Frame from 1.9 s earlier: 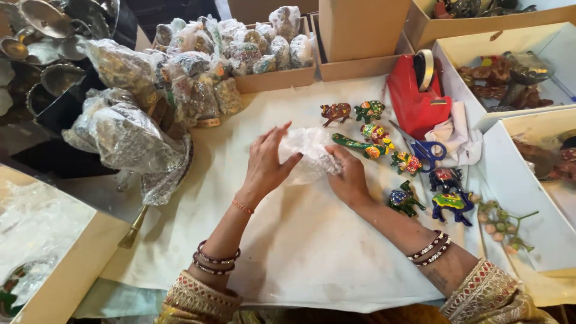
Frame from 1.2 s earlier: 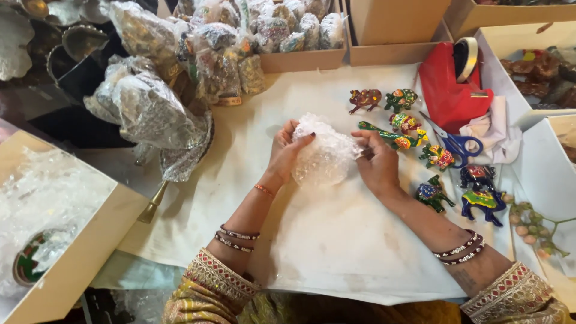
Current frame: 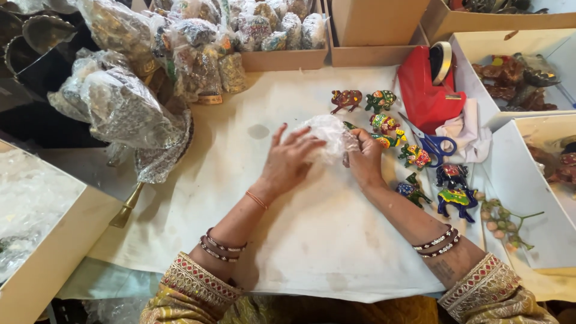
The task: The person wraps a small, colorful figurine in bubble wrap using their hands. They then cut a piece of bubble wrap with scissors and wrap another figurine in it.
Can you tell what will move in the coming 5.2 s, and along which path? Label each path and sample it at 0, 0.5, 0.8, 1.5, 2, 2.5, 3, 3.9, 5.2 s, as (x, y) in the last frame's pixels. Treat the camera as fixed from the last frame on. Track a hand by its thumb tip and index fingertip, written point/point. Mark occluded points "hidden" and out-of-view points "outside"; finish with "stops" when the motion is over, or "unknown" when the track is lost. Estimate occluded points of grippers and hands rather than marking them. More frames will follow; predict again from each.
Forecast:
clear bubble wrap sheet: (324, 140) (294, 138) (281, 134) (299, 135) (286, 133) (279, 133) (298, 110) (301, 113) (304, 141)
left hand: (318, 164)/(324, 138) (267, 113)/(272, 119) (247, 106)/(252, 109) (277, 124)/(279, 120) (246, 106)/(255, 111) (234, 104)/(239, 105) (280, 126)/(252, 99) (283, 131)/(268, 103) (261, 125)/(261, 110)
right hand: (346, 135)/(343, 137) (338, 151)/(333, 140) (310, 163)/(320, 154) (322, 152)/(337, 123) (335, 148)/(332, 133) (326, 145)/(323, 146) (352, 130)/(349, 131) (333, 145)/(330, 136) (350, 127)/(343, 125)

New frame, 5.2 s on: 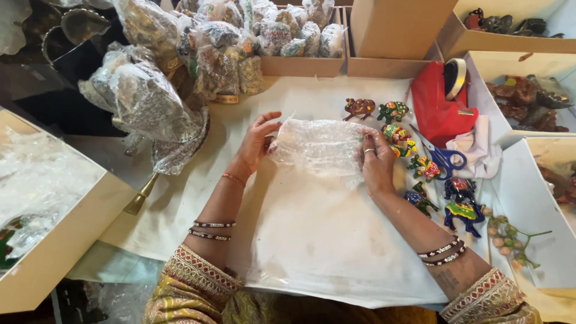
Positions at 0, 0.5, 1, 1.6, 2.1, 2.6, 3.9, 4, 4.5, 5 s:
clear bubble wrap sheet: (320, 146) (309, 134) (330, 131) (334, 135) (329, 143) (324, 149) (328, 148) stops
left hand: (278, 128)/(279, 113) (272, 122)/(269, 112) (306, 142)/(310, 124) (328, 158)/(334, 151) (319, 143)/(319, 141) (309, 131)/(315, 136) (325, 149)/(318, 147) (323, 146)/(316, 153) (320, 144)/(314, 155) (326, 150)/(316, 156)
right hand: (365, 135)/(358, 133) (347, 146)/(367, 126) (344, 153)/(344, 147) (347, 148)/(346, 155) (340, 152)/(343, 155) (343, 150)/(342, 151) (343, 149)/(347, 149) (343, 149)/(348, 149) (333, 158)/(335, 153) (340, 152)/(342, 150)

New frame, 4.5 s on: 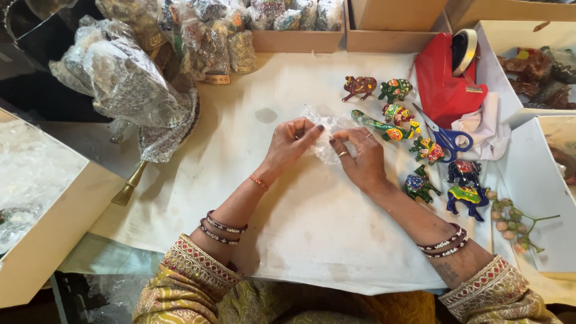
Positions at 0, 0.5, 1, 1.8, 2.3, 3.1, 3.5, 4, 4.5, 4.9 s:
clear bubble wrap sheet: (326, 131) (328, 128) (325, 125) (328, 134) (330, 133) (335, 134) (329, 124) (313, 115) (315, 117) (322, 124)
blue-handled scissors: (440, 133) (440, 133) (440, 133) (440, 133) (440, 133) (440, 133) (440, 133) (440, 133) (440, 125) (395, 108)
left hand: (319, 127)/(313, 139) (325, 133)/(315, 140) (335, 141)/(330, 140) (322, 145)/(322, 142) (337, 144)/(328, 141) (327, 134)/(323, 121) (337, 147)/(336, 133) (284, 103)/(287, 110) (292, 108)/(291, 103) (307, 119)/(310, 116)
right hand: (333, 142)/(335, 137) (340, 136)/(343, 134) (340, 140)/(343, 134) (334, 144)/(334, 134) (344, 136)/(344, 131) (351, 132)/(350, 126) (343, 140)/(347, 131) (441, 115)/(446, 110) (448, 134)/(445, 124) (401, 105)/(403, 100)

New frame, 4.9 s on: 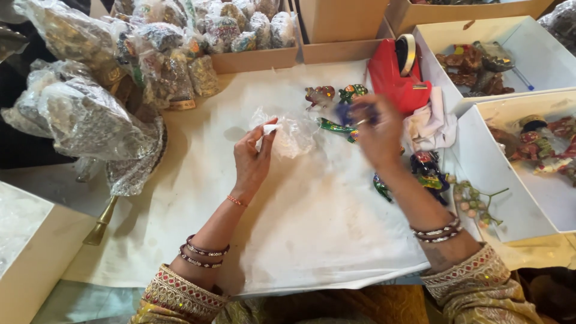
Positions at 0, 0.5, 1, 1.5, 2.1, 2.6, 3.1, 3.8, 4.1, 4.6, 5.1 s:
clear bubble wrap sheet: (286, 133) (288, 139) (283, 142) (283, 131) (279, 133) (284, 138) (287, 138) (274, 140) (269, 136) stops
blue-handled scissors: (344, 112) (301, 136) (284, 139) (296, 142) (286, 152) (286, 148) (284, 149) (281, 158) (275, 161) (279, 157) (282, 156)
small white wrap scrap: hidden hidden hidden hidden hidden hidden (269, 126) (236, 114) (141, 81) hidden hidden
left hand: (271, 131)/(273, 127) (274, 131)/(282, 132) (273, 129)/(280, 132) (260, 124)/(265, 110) (261, 124)/(257, 125) (269, 130)/(268, 129) (273, 136)/(261, 113) (240, 115)/(239, 110) (136, 91)/(140, 92) outside (180, 94)/(187, 84)
right hand: (356, 106)/(357, 101) (317, 135)/(320, 132) (305, 152)/(304, 137) (305, 157)/(308, 134) (299, 171)/(301, 144) (302, 169)/(301, 141) (302, 169)/(302, 140) (304, 171)/(303, 149) (304, 167)/(301, 145) (309, 161)/(305, 138) (308, 163)/(305, 141)

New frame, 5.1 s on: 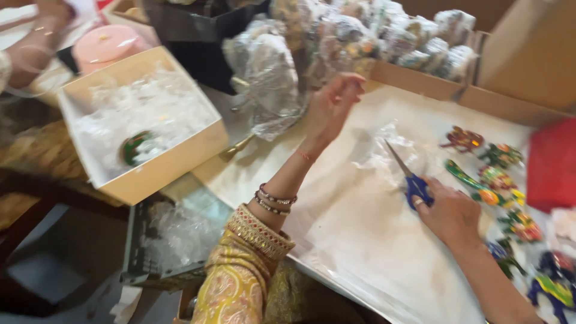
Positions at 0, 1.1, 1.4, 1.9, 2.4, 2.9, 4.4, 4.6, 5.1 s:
clear bubble wrap sheet: (392, 155) (373, 125) (410, 133) (411, 151) (415, 167) (397, 182) (396, 198) (388, 181) (394, 189)
blue-handled scissors: (411, 178) (456, 170) (456, 174) (463, 171) stops
left hand: (357, 84)/(362, 79) (374, 126)/(374, 104) (401, 164)/(418, 154) (418, 199)/(428, 195) (421, 157)/(415, 128) (395, 135)/(403, 128) (412, 158)/(407, 159) (394, 131)/(391, 138) (413, 152)/(409, 150)
right hand: (415, 200)/(424, 178) (431, 194)/(444, 182) (436, 195)/(437, 186) (435, 181)/(450, 174) (453, 177)/(448, 174) (443, 184)/(443, 176) (426, 188)/(430, 184) (435, 184)/(437, 179) (434, 178)/(447, 168)

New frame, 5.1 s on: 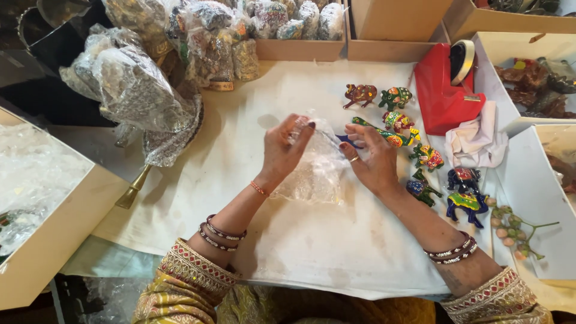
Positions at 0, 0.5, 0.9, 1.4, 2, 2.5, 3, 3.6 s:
clear bubble wrap sheet: (313, 164) (322, 174) (307, 156) (272, 132) (283, 134) (299, 139) (306, 146) (292, 143)
blue-handled scissors: (338, 138) (338, 138) (338, 138) (334, 139) (336, 145) (320, 134) (324, 141) (319, 151)
left hand: (312, 124)/(309, 124) (328, 144)/(336, 142) (293, 114)/(297, 116) (256, 98)/(262, 93) (275, 106)/(274, 105) (295, 114)/(297, 117) (305, 124)/(307, 117) (285, 111)/(286, 113)
right hand: (340, 142)/(348, 128) (336, 153)/(339, 150) (353, 136)/(352, 136) (349, 152)/(351, 139) (349, 163)/(353, 142) (339, 149)/(342, 129) (336, 162)/(335, 137) (325, 175)/(330, 150)

